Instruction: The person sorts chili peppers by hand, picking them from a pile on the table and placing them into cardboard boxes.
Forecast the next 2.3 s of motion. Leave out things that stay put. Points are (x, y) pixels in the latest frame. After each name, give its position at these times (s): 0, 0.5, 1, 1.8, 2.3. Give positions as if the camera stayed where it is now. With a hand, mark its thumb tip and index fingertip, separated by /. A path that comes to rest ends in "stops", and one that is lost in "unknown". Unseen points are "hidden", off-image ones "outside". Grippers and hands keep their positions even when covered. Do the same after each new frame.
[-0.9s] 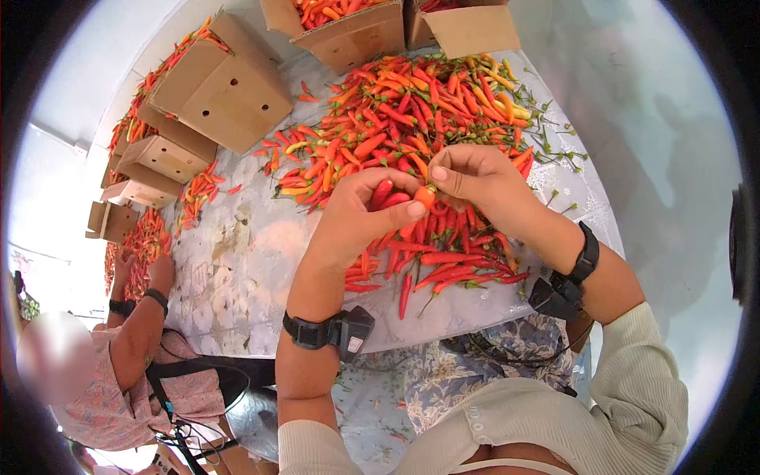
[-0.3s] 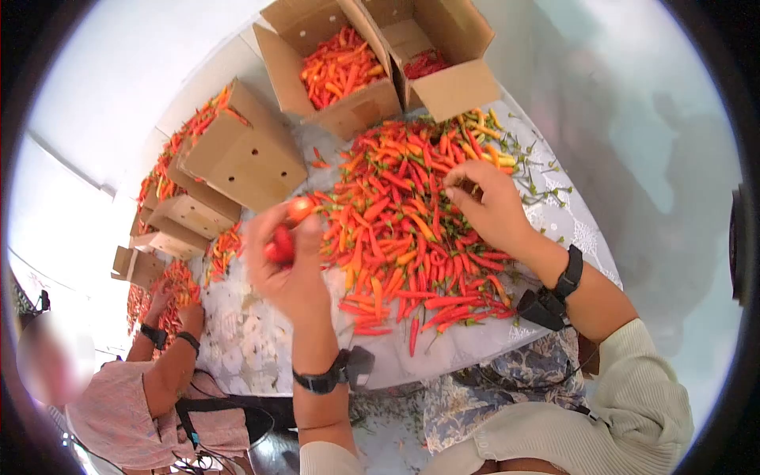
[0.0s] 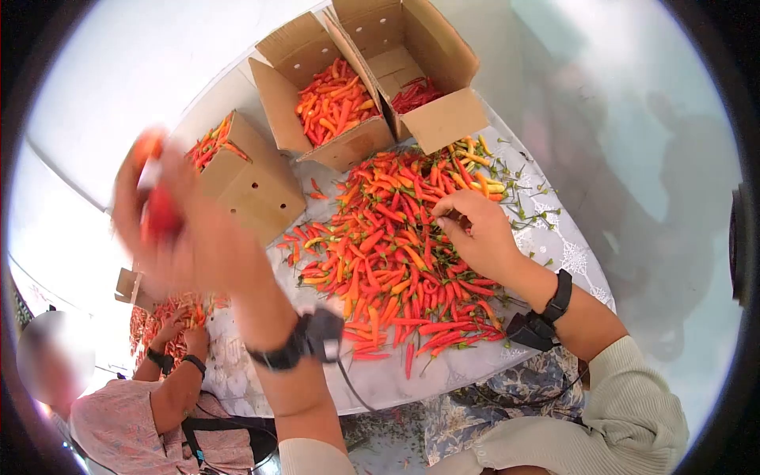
bunch of red chili peppers: (160, 216) (345, 256) (386, 273) (411, 266) (450, 211)
left hand: (172, 144)/(144, 144) (322, 213)/(344, 215) (362, 244)/(378, 240) (373, 254)/(412, 226) (328, 257)/(356, 224)
right hand: (446, 223)/(442, 213) (430, 247)/(433, 240) (405, 302)/(406, 280) (415, 278)/(414, 250) (442, 225)/(446, 203)

